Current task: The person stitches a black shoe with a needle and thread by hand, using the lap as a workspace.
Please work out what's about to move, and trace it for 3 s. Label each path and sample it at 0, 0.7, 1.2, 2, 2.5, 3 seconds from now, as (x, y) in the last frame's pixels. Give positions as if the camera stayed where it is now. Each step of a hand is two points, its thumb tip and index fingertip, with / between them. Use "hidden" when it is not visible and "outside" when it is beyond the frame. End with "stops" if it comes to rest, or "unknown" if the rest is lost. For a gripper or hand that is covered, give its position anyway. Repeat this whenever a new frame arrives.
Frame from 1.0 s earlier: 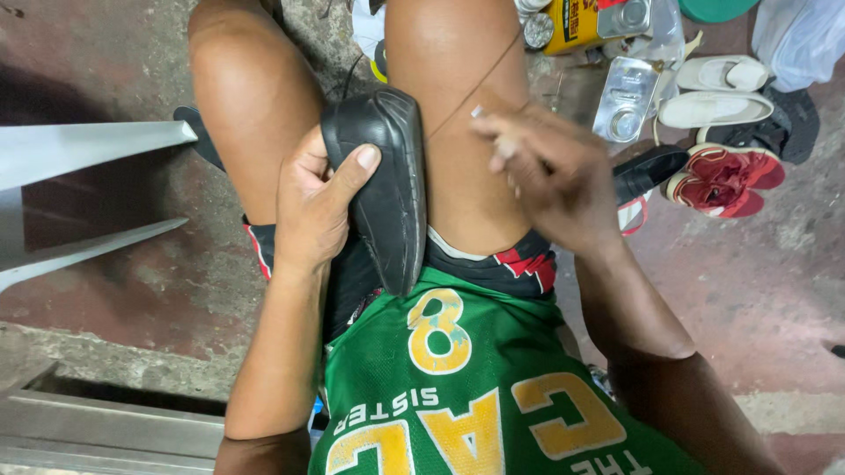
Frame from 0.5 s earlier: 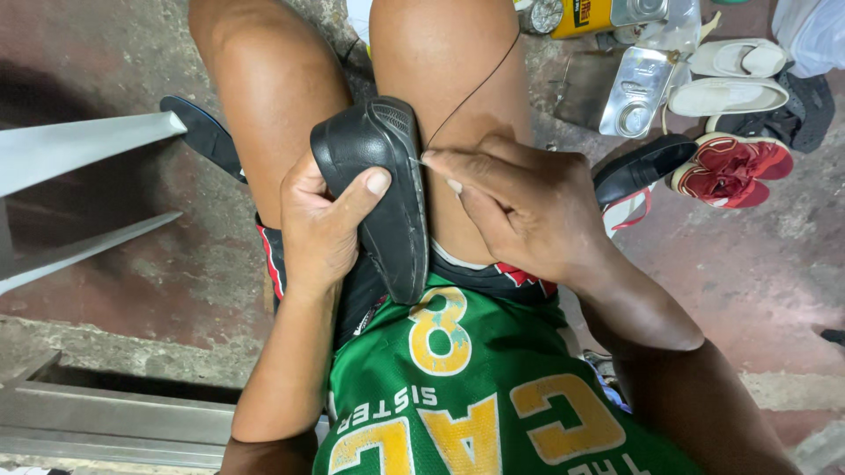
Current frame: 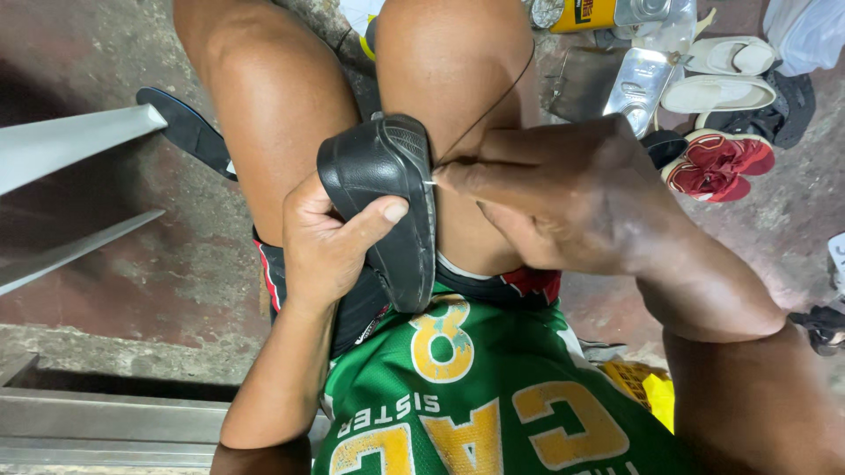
stitching awl needle: (438, 182) (433, 205) (454, 174) (477, 164) (457, 182) (454, 185)
black thread: (486, 112) (486, 112) (272, 226) (252, 247) (259, 223) (264, 210)
left hand: (403, 204)/(394, 175) (413, 212)/(405, 187) (184, 230)/(207, 232) (352, 224)/(345, 218) (333, 189)/(359, 178) (372, 191)/(379, 171)
right hand: (473, 193)/(447, 175) (451, 200)/(459, 196) (462, 176)/(453, 170) (462, 173)/(468, 167) (467, 184)/(458, 176) (470, 194)/(461, 177)

